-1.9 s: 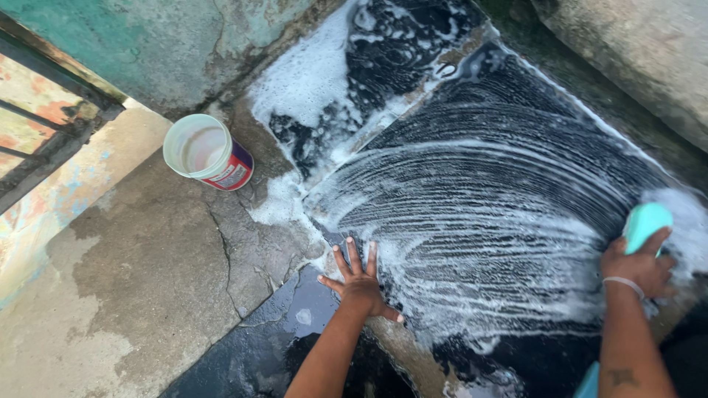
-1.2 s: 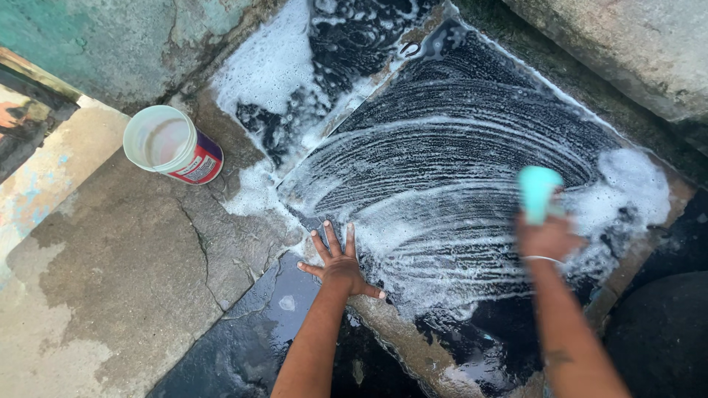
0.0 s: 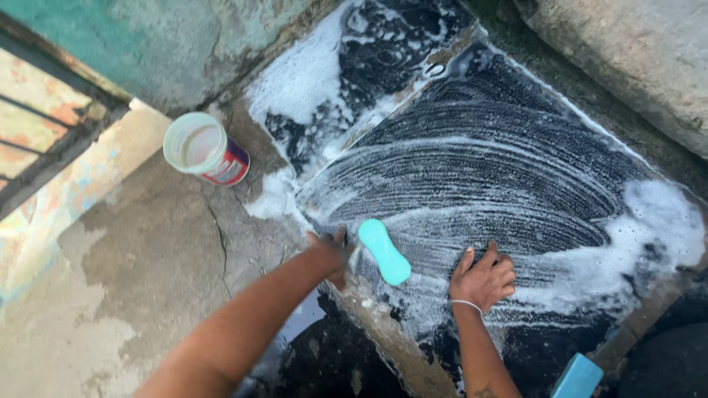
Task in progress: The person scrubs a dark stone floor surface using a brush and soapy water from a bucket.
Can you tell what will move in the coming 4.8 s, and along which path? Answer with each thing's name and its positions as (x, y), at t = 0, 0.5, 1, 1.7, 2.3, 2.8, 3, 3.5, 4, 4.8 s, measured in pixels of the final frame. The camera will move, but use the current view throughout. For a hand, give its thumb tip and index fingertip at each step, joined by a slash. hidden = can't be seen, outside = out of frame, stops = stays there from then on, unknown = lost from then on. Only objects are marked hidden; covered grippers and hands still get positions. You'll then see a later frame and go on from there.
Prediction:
turquoise scrub brush: (384, 252) (392, 262) (394, 239) (407, 222) (436, 231) (389, 146) (455, 217) (425, 151) (363, 93) (414, 102)
left hand: (343, 293)/(354, 243) (389, 294)/(413, 251) (379, 238)/(394, 220) (397, 225)/(403, 209) (434, 247)/(452, 220) (385, 154)/(377, 147) (451, 219)/(456, 202) (422, 154)/(419, 149) (374, 97)/(365, 79) (426, 112)/(415, 101)
right hand: (469, 249)/(494, 243) (480, 243)/(502, 242) (502, 231)/(518, 255) (498, 231)/(520, 255) (497, 232)/(520, 256) (492, 234)/(510, 258) (495, 231)/(515, 254) (492, 233)/(513, 252) (488, 228)/(513, 245) (488, 232)/(515, 247)

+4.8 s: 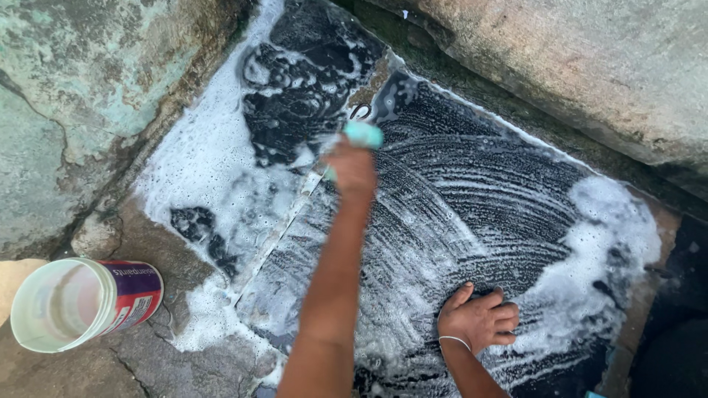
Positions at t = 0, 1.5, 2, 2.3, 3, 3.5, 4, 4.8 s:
turquoise scrub brush: (354, 148) (307, 268) (219, 223) (356, 289) (328, 246) (388, 264) (345, 199) (466, 232)
left hand: (371, 160)/(356, 148) (307, 278)/(286, 263) (238, 225)/(214, 204) (359, 296)/(339, 279) (336, 254)/(316, 249) (381, 274)/(392, 254) (354, 201)/(328, 201) (464, 239)/(478, 223)

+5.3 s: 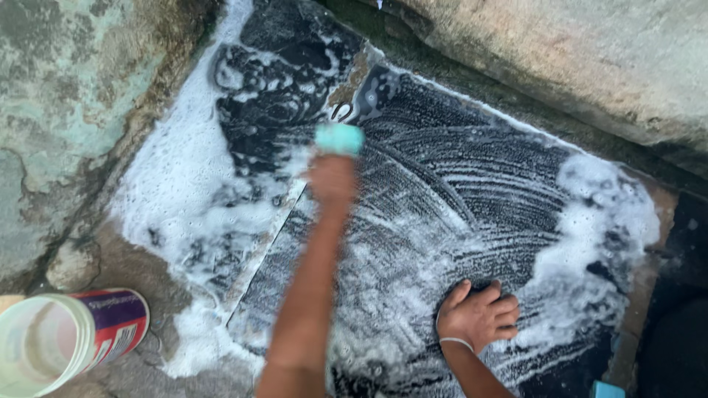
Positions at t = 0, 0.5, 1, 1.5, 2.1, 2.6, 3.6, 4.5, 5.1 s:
turquoise scrub brush: (336, 150) (278, 178) (389, 316) (360, 265) (149, 202) (233, 197) (180, 179) (206, 213) (156, 238)
left hand: (344, 165)/(329, 163) (285, 187)/(281, 186) (388, 333)/(403, 307) (367, 270)/(354, 257) (163, 204)/(129, 182) (242, 211)/(229, 206) (197, 170)/(176, 170) (223, 216)/(187, 217) (174, 235)/(141, 229)
right hand: (466, 283)/(499, 285) (465, 284)/(498, 287) (467, 283)/(496, 287) (468, 280)/(493, 290) (468, 278)/(492, 293) (467, 282)/(491, 296) (461, 280)/(494, 280) (460, 283)/(491, 289) (464, 283)/(490, 295)

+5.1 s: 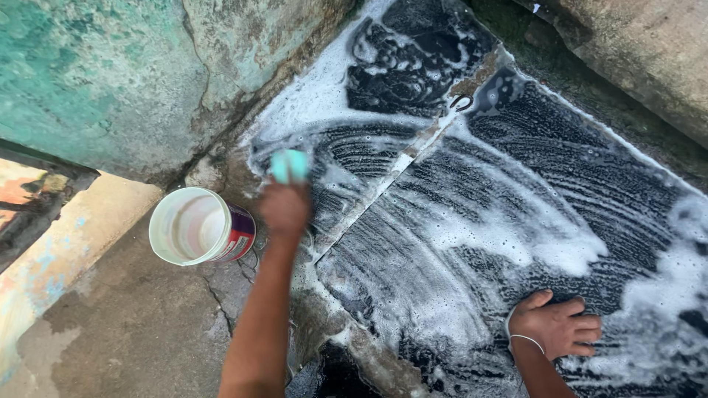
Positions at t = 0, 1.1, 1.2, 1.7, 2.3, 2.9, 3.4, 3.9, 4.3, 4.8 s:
turquoise scrub brush: (288, 177) (484, 279) (445, 223) (505, 291) (495, 293) (516, 305) (452, 269) outside (435, 262) (678, 226)
left hand: (302, 178)/(279, 167) (479, 280)/(484, 262) (444, 229)/(443, 212) (501, 307)/(521, 275) outside/(411, 307) outside/(414, 305) (453, 377)/(407, 285) (452, 367)/(401, 276) (450, 361)/(398, 274) (451, 349)/(395, 267)
right hand: (548, 292)/(574, 311) (547, 294)/(576, 306) (548, 293)/(578, 305) (550, 292)/(581, 306) (533, 305)/(545, 269) (517, 330)/(522, 333) (457, 296)/(470, 287) (698, 255)/outside (440, 279)/(454, 264) (637, 234)/(684, 228)

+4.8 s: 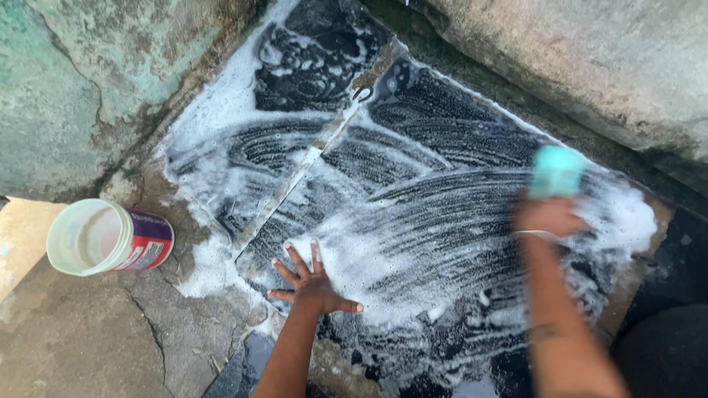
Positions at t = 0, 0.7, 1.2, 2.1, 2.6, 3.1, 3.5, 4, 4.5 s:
turquoise scrub brush: (555, 177) (599, 180) (278, 197) (376, 270) (443, 306) (606, 257) (364, 260) (431, 244) (565, 206)
left hand: (363, 309)/(310, 242) (362, 301)/(309, 237) (363, 303)/(316, 243) (359, 311)/(306, 245) (361, 338)/(317, 262) stops
right hand: (525, 188)/(561, 178) (576, 192)/(611, 175) (294, 218)/(286, 197) (373, 308)/(383, 277) (435, 320)/(437, 329) (564, 269)/(603, 253) (364, 297)/(378, 269) (421, 267)/(440, 259) (526, 221)/(560, 201)

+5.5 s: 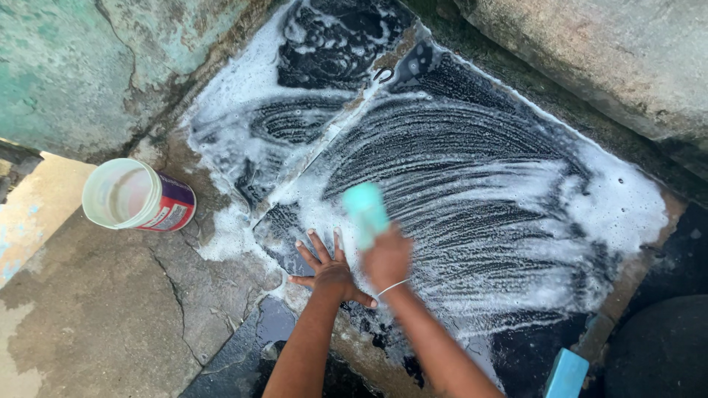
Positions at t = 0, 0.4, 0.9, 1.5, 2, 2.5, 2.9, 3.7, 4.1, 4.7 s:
turquoise scrub brush: (367, 214) (557, 167) (352, 193) (402, 167) (475, 115) (468, 250) (550, 209) (551, 258) (385, 304) (503, 234)
right hand: (373, 244)/(374, 218) (530, 183)/(565, 161) (353, 222)/(360, 202) (403, 190)/(414, 174) (456, 137)/(492, 130) (453, 274)/(461, 272) (517, 223)/(547, 221) (520, 276)/(552, 268) (399, 330)/(400, 306) (484, 256)/(508, 256)

